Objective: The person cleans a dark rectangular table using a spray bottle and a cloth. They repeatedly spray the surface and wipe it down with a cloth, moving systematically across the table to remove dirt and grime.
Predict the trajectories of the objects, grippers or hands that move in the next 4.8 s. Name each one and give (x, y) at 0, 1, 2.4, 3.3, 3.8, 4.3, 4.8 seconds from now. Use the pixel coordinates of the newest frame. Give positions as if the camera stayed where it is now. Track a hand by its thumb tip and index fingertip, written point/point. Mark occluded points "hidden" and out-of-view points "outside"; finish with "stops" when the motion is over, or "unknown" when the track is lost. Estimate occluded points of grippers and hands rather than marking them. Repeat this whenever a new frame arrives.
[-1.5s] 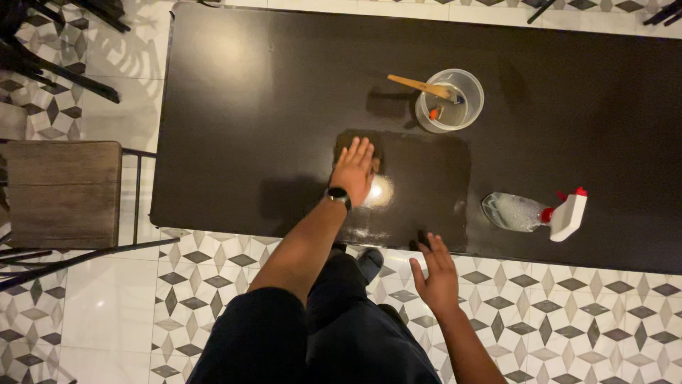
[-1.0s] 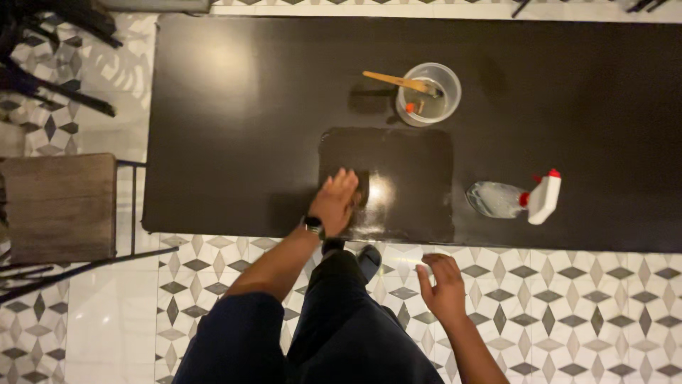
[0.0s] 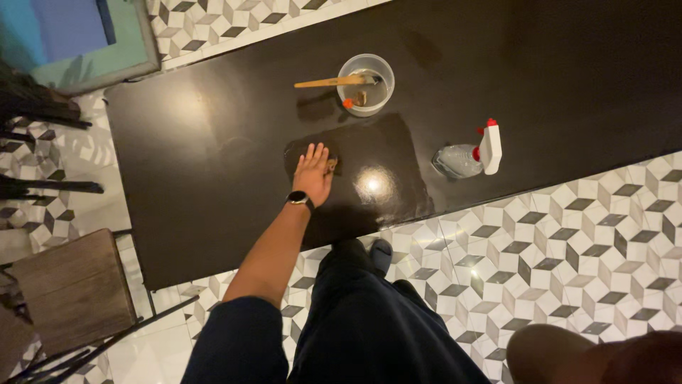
dark brown cloth: (318, 162) (298, 155) (317, 148) (323, 202) (356, 201) (290, 172) (303, 229)
left hand: (328, 173)/(324, 148) (309, 169)/(302, 141) (330, 161)/(321, 134) (327, 213)/(334, 192) (358, 222)/(371, 195) (295, 184)/(295, 160) (314, 242)/(310, 215)
right hand: (431, 354)/(490, 348) (329, 209)/(347, 221) (339, 212)/(352, 220) (361, 210)/(370, 219) (364, 220)/(374, 231) (329, 236)/(340, 242) (324, 247)/(333, 249)

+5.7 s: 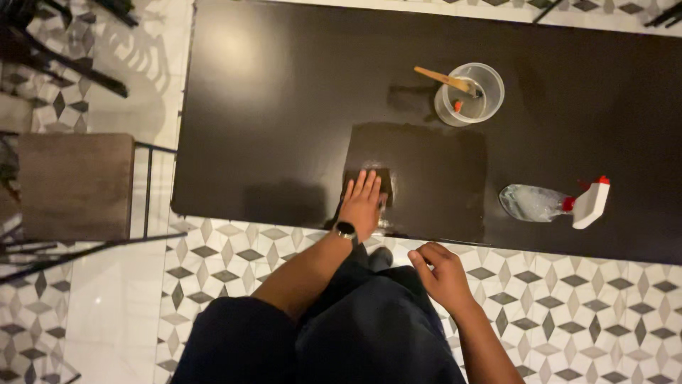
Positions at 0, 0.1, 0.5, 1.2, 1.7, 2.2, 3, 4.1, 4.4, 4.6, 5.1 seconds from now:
dark brown cloth: (369, 188) (364, 208) (362, 205) (363, 211) (371, 147) (377, 172) (381, 146) (349, 216) (355, 181) (361, 141) (348, 209)
left hand: (377, 204)/(377, 178) (377, 222)/(373, 197) (370, 221)/(372, 200) (372, 226)/(369, 198) (379, 164)/(377, 135) (380, 190)/(386, 161) (283, 194)/(281, 179) (297, 193)/(292, 176) stops
right hand: (412, 253)/(416, 258) (411, 260)/(417, 264) (423, 295)/(426, 298) (425, 304)/(430, 306) (417, 274)/(420, 278) (400, 237)/(405, 237) (382, 167)/(381, 142) (357, 243)/(350, 217) (361, 204)/(358, 178) (369, 160)/(364, 137) (360, 234)/(350, 207)

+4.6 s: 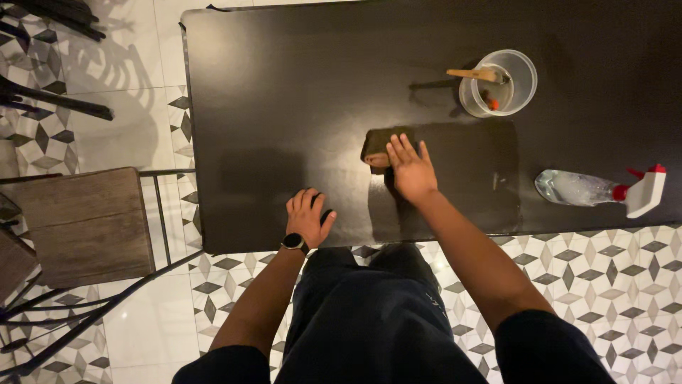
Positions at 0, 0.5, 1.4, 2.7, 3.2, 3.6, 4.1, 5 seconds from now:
dark brown cloth: (388, 148) (386, 221) (389, 208) (498, 199) (490, 203) (455, 182) (392, 198) (325, 216)
clear spray bottle with white and red trigger: (599, 191) (599, 191) (599, 191) (598, 185) (452, 197) (327, 246) (259, 202) (187, 69)
left hand: (333, 213)/(323, 195) (333, 212)/(323, 194) (333, 210)/(324, 193) (611, 203)/(635, 153) (469, 194)/(455, 159) (344, 238)/(322, 216) (268, 193)/(254, 167) (190, 63)/(154, 34)
right hand: (399, 167)/(390, 144) (401, 245)/(387, 220) (406, 231)/(392, 206) (495, 234)/(494, 222) (500, 217)/(500, 201) (483, 186)/(474, 172) (406, 201)/(408, 184) (333, 240)/(315, 220)

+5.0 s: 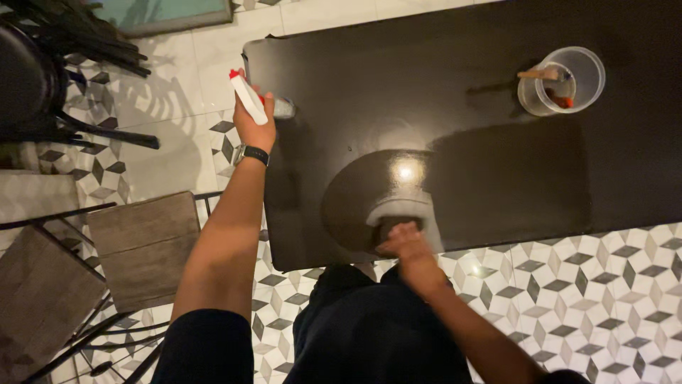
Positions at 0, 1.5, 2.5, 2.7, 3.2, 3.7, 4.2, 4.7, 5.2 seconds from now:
dark brown cloth: (397, 231) (485, 215) (431, 159) (340, 173) (448, 161) (392, 153) (283, 179) (292, 246) (270, 188)
clear spray bottle with white and red trigger: (262, 102) (275, 81) stops
left hand: (271, 97)/(241, 74) (281, 218)/(266, 222) (268, 194)/(264, 202) (268, 193)/(264, 201) (270, 194)/(265, 202) (270, 193)/(266, 202) (253, 204)/(261, 203) (250, 222)/(274, 218) (257, 243)/(271, 233)
right hand: (408, 255)/(389, 236) (477, 227)/(494, 203) (436, 180)/(433, 153) (352, 196)/(332, 183) (461, 179)/(446, 157) (398, 177)/(388, 159) (286, 202)/(273, 179) (297, 263)/(287, 242) (274, 205)/(264, 183)

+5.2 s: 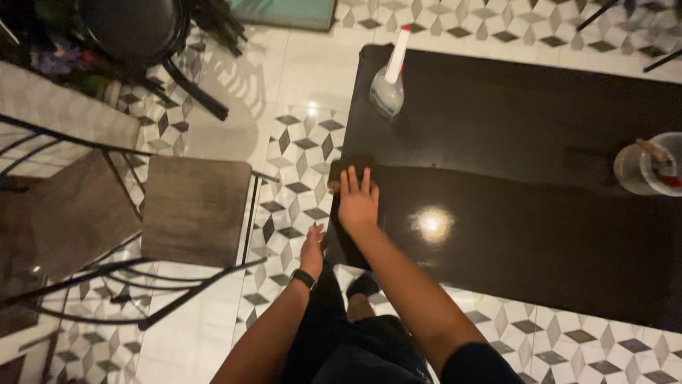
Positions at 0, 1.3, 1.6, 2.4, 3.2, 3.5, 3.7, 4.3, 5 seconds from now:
dark brown cloth: (350, 178) (373, 262) (416, 274) (458, 227) (372, 171) (353, 168) (382, 174) (357, 168) (365, 173)
left hand: (311, 228)/(324, 224) (329, 218)/(326, 218) (329, 218)/(327, 218) (328, 219)/(328, 208) (329, 217)/(329, 194) stops
right hand: (347, 195)/(346, 172) (374, 296)/(376, 268) (407, 297)/(416, 279) (455, 249)/(467, 222) (365, 195)/(370, 165) (348, 192)/(353, 165) (374, 196)/(383, 169) (352, 190)/(362, 166) (356, 194)/(367, 167)

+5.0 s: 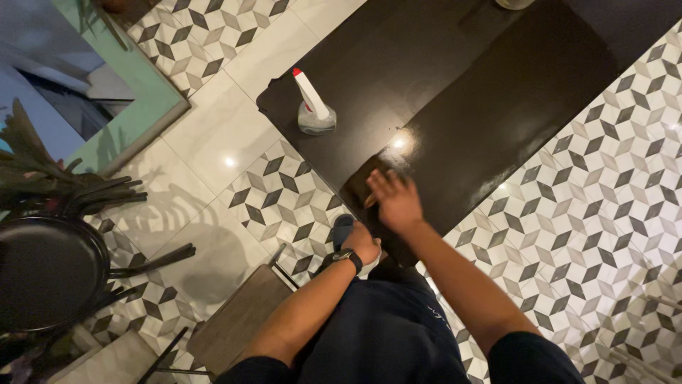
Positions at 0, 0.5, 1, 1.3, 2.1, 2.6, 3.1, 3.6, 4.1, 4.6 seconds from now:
dark brown cloth: (375, 182) (351, 194) (397, 154) (354, 192) (366, 180) (404, 151) (354, 190) (354, 193) (361, 186) (472, 98)
left hand: (378, 239)/(358, 225) (378, 240)/(376, 231) (376, 239)/(358, 228) (378, 240)/(371, 227) (378, 238)/(365, 225) (378, 236)/(359, 226) (378, 236)/(366, 222) (381, 235)/(362, 224) (380, 237)/(361, 225) (377, 235)/(368, 230)
right hand: (386, 202)/(372, 177) (357, 224)/(348, 194) (410, 177)/(396, 152) (360, 222)/(351, 193) (376, 198)/(364, 180) (418, 169)/(407, 148) (367, 214)/(353, 198) (364, 222)/(350, 199) (376, 200)/(363, 191) (488, 108)/(478, 94)

